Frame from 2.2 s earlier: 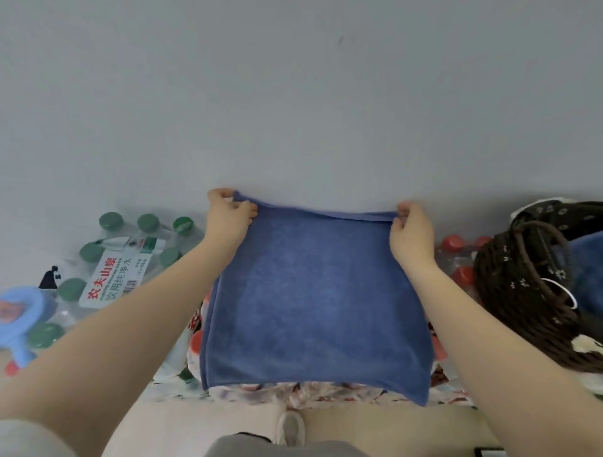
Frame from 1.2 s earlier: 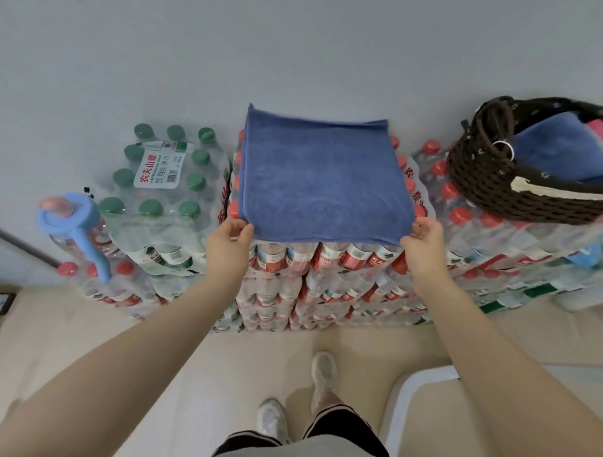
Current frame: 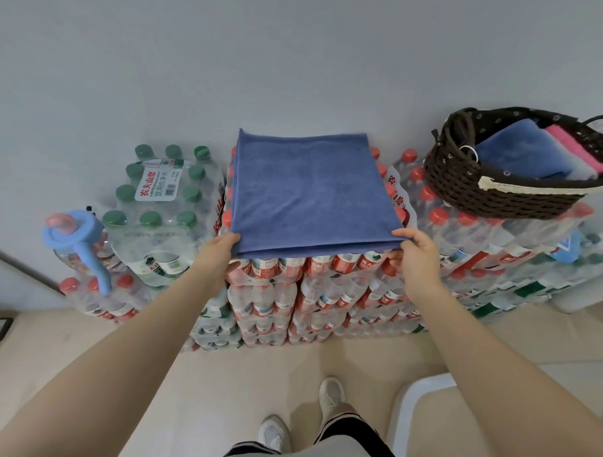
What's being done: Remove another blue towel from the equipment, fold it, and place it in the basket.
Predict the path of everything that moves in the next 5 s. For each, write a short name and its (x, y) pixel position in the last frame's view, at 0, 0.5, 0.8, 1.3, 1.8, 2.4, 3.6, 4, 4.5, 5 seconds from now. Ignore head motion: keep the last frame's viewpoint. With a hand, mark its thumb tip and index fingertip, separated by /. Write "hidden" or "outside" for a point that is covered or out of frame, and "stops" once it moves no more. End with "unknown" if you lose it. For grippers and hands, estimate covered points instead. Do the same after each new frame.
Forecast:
blue towel: (311, 193) (314, 203) (318, 191) (316, 172) (314, 183) (315, 175) (301, 173) (276, 179) (260, 172) (254, 172)
left hand: (238, 235)/(242, 236) (223, 242)/(237, 224) (246, 207)/(249, 193) (252, 130)/(252, 143) (251, 143)/(244, 152) (311, 166)/(286, 150) (345, 181)/(336, 144) (263, 161)/(245, 144) (238, 140)/(241, 148) (231, 154)/(226, 155)
right hand: (406, 247)/(391, 233) (409, 243)/(400, 234) (413, 200)/(409, 197) (387, 145)/(382, 152) (377, 153)/(377, 159) (331, 170)/(335, 152) (335, 147)/(347, 145) (291, 164)/(302, 156) (271, 163)/(279, 164) (275, 174)/(279, 159)

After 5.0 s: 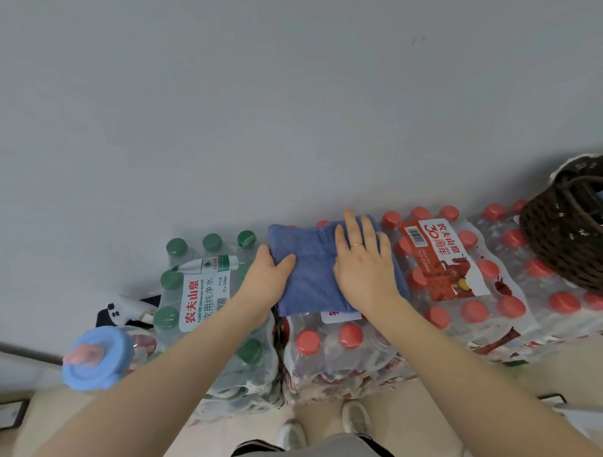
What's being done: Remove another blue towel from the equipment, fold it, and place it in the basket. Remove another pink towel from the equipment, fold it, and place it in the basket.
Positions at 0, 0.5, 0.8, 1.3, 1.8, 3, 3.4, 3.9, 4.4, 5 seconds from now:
blue towel: (320, 267) (375, 259) (371, 258) (373, 266) (371, 265) outside outside outside outside hidden
left hand: (292, 251)/(285, 251) (372, 224)/(375, 233) (362, 249)/(375, 249) (382, 289)/(385, 240) (371, 259)/(366, 238) outside outside/(577, 214) outside/(599, 219) outside/(596, 176) outside
right hand: (345, 263)/(344, 240) (374, 212)/(363, 234) (375, 264)/(375, 242) (396, 308)/(391, 283) (372, 289)/(376, 264) outside outside/(593, 203) outside/(599, 199) outside outside

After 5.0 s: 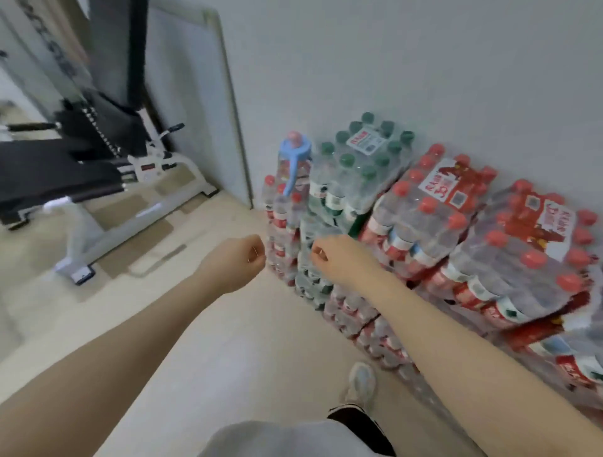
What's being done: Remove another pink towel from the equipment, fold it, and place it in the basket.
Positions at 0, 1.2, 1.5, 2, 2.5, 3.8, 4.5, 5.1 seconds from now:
left hand: (261, 252)/(262, 253) outside outside outside outside outside outside outside
right hand: (312, 247)/(319, 260) outside outside outside outside outside outside outside

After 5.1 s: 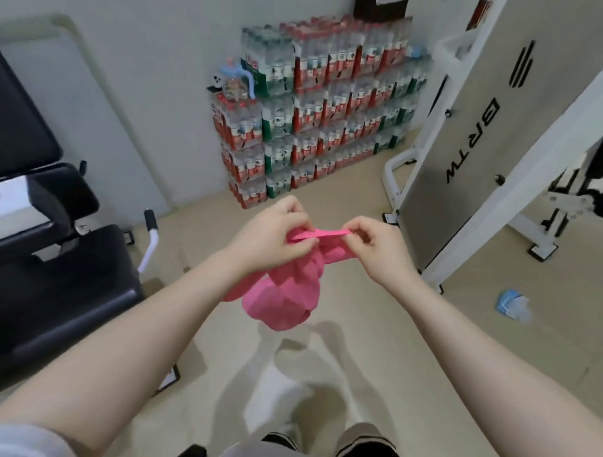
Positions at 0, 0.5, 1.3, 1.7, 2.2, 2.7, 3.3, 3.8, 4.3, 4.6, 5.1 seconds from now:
pink towel: (287, 278) (363, 179) (340, 100) (331, 71) (320, 47) (299, 30) (292, 61) (299, 53) (302, 44) (307, 41) (307, 49)
left hand: (320, 239)/(309, 233) (374, 118)/(371, 113) (338, 53)/(341, 44) (330, 30)/(330, 30) outside outside (315, 23)/(310, 21) (321, 23)/(312, 17) (345, 12)/(333, 18) (335, 12)/(326, 23) (280, 31)/(271, 35)
right hand: (345, 234)/(338, 237) (371, 102)/(369, 105) (342, 58)/(347, 60) (332, 35)/(332, 31) (341, 26)/(346, 23) outside (326, 19)/(332, 20) (340, 0)/outside (353, 17)/(350, 20) (341, 8)/(333, 4) (279, 14)/(274, 20)

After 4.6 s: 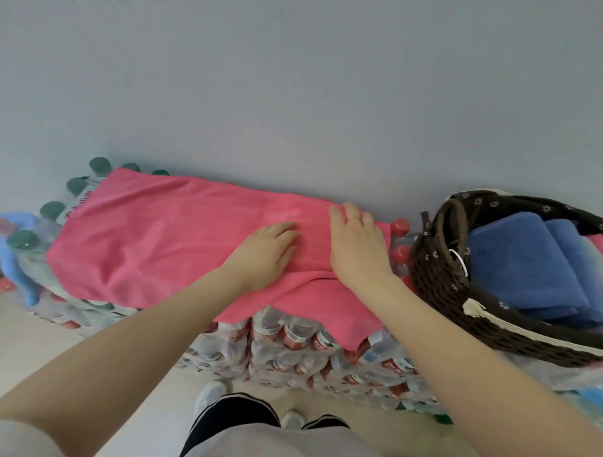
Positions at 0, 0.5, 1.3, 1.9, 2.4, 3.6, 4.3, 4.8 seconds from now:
pink towel: (221, 250) (209, 260) (142, 242) (167, 231) (209, 257) (253, 273) (243, 275) (215, 288)
left hand: (296, 246)/(292, 239) (88, 230)/(66, 225) (8, 196)/(12, 212) (18, 238)/(19, 245) (167, 245)/(157, 252) (313, 321)/(315, 323) (292, 321)/(293, 334) (259, 309)/(242, 321)
right hand: (345, 234)/(338, 206) (116, 185)/(110, 189) (90, 139)/(83, 125) (110, 182)/(113, 178) (270, 264)/(271, 251) (315, 337)/(314, 325) (298, 322)/(295, 318) (260, 331)/(268, 331)

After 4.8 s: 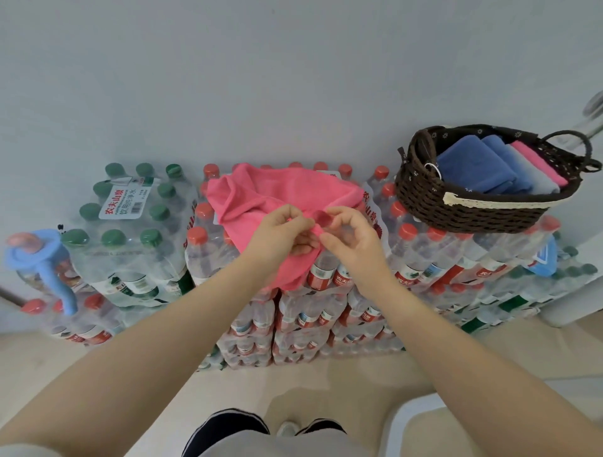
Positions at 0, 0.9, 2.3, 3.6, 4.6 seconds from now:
pink towel: (278, 212) outside (251, 230) (264, 202) (256, 208)
left hand: (311, 222)/(306, 226) (4, 407)/outside (165, 174)/(169, 177) (190, 222)/(193, 226) (178, 241)/(181, 255)
right hand: (317, 237)/(325, 231) (266, 392)/(257, 366) (331, 172)/(331, 165) (333, 220)/(335, 228) (335, 266)/(328, 249)

